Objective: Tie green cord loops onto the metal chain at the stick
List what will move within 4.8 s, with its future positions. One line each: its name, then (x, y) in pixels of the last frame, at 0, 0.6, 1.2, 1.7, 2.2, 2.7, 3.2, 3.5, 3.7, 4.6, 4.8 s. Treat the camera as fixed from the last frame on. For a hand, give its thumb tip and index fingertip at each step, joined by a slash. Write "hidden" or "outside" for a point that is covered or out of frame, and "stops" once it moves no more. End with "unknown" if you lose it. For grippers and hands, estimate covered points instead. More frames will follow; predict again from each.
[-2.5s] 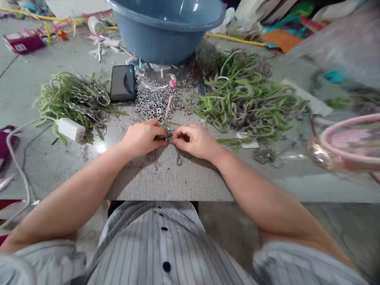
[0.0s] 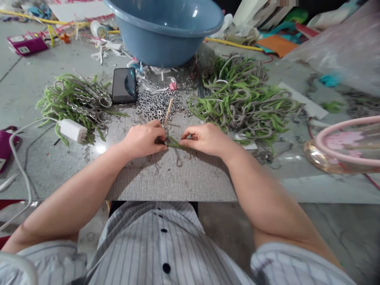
green cord: (175, 143) (181, 142) (182, 141) (182, 139) (182, 139) (178, 139) (176, 138) (172, 135) stops
left hand: (164, 147)/(161, 142) (164, 147)/(161, 142) (164, 147)/(161, 143) (165, 147)/(160, 143) (173, 139)/(166, 137) (172, 140)/(169, 139) (167, 136)/(167, 140) (166, 134)/(165, 138) (164, 134)/(162, 138) (159, 123)/(156, 127) (159, 123)/(155, 128)
right hand: (178, 142)/(184, 143) (200, 139)/(192, 137) (206, 136)/(198, 136) (199, 126)/(193, 121) (184, 127)/(186, 120) (176, 132)/(179, 130) (176, 130)/(178, 130) (175, 141)/(172, 137) (184, 131)/(178, 130) (195, 137)/(183, 144) (188, 135)/(181, 143)

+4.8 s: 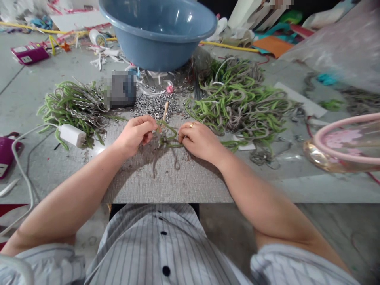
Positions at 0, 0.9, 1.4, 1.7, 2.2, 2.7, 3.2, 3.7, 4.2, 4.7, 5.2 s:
green cord: (170, 138) (169, 142) (167, 145) (167, 145) (167, 143) (169, 141) (169, 143) (169, 144) (167, 143) stops
left hand: (155, 126)/(152, 131) (164, 141)/(164, 145) (156, 145)/(162, 144) (157, 148)/(159, 147) (156, 146)/(161, 144) (167, 141)/(160, 145) (169, 137)/(157, 147) (166, 140)/(163, 145) (156, 147)/(161, 149) stops
right hand: (186, 138)/(179, 146) (173, 138)/(168, 140) (170, 145)/(168, 146) (170, 146)/(168, 147) (171, 143)/(169, 145) (171, 141)/(170, 143) (168, 140)/(166, 140) (169, 141)/(168, 142) (169, 149)/(170, 151) (168, 147)/(168, 150) (166, 146)/(166, 147)

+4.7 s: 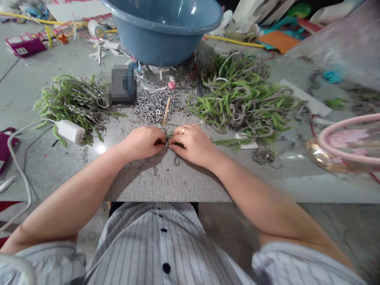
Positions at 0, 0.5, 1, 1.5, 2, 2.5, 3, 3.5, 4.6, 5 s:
green cord: (167, 142) (167, 141) (165, 142) (163, 141) (161, 141) (172, 142) (170, 141) (167, 141) (154, 140) (154, 141)
metal chain: (167, 140) (167, 140) (166, 139) (165, 137) (165, 137) (165, 139) (165, 139) (165, 139) (158, 138) (162, 138)
left hand: (158, 145)/(162, 146) (159, 143)/(162, 145) (159, 143)/(160, 147) (150, 141)/(152, 145) (156, 145)/(156, 141) (155, 139)/(155, 143) (152, 140)/(153, 145) (141, 139)/(139, 142) (140, 140)/(140, 144) (133, 137)/(129, 140)
right hand: (169, 145)/(169, 148) (167, 144)/(167, 145) (165, 146)/(166, 142) (168, 145)/(168, 144) (169, 146)/(168, 144) (187, 137)/(183, 136) (186, 147)/(179, 139) (192, 143)/(182, 141) (159, 143)/(160, 141) (163, 145)/(163, 144)

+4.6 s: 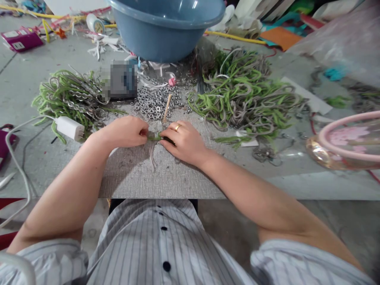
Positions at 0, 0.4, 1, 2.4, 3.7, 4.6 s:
green cord: (154, 137) (154, 138) (165, 137) stops
metal chain: (158, 135) (162, 135) (165, 137) (166, 135) stops
left hand: (140, 138)/(140, 141) (133, 135)/(129, 137) (153, 135)/(161, 135) (161, 143)/(163, 143) (161, 140)/(161, 140) (161, 140)/(161, 140)
right hand: (159, 140)/(160, 139) (163, 142)/(163, 141) (179, 136)/(172, 138) (169, 139)/(165, 140) (168, 138)/(168, 141) (169, 138)/(169, 140)

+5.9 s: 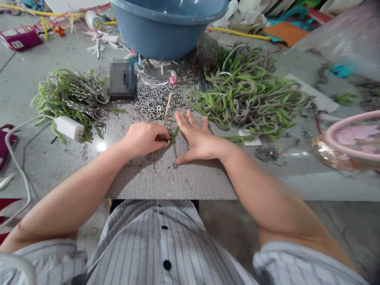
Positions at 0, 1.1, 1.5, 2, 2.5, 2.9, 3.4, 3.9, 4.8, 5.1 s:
left hand: (165, 144)/(164, 142) (162, 130)/(163, 136) (166, 134)/(166, 135) (161, 133)/(162, 136) (162, 137)/(163, 138) (161, 137)/(163, 138) (160, 142)/(165, 140) (161, 138)/(163, 141) (160, 140)/(162, 139) (163, 142)/(162, 137)
right hand: (172, 162)/(173, 111) (170, 131)/(168, 134) (172, 127)/(173, 129) (164, 143)/(167, 140) (169, 137)/(168, 135) (168, 139)/(167, 140) (166, 146)/(168, 143) (169, 140)/(170, 139) (165, 154)/(167, 157) (166, 157)/(168, 159)

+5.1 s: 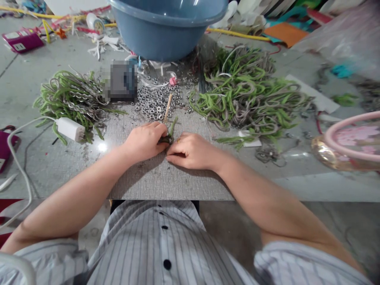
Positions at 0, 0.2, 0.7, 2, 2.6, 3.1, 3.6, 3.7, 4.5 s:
green cord: (170, 135) (169, 136) (167, 140) (168, 133) (167, 136) (169, 137) (172, 138) (172, 138) (172, 144)
left hand: (163, 143)/(162, 138) (164, 144)/(162, 136) (168, 149)/(160, 126) (159, 132)/(160, 130) (150, 139)/(155, 137) (165, 140)/(157, 136) (159, 142)/(159, 141) (159, 144)/(159, 143) (160, 150)/(157, 152)
right hand: (166, 157)/(168, 159) (171, 138)/(168, 137) (170, 144)/(168, 128) (175, 133)/(170, 132) (178, 137)/(179, 140) (172, 140)/(173, 136) (173, 141)/(173, 138) (174, 140)/(173, 140) (177, 151)/(181, 154)

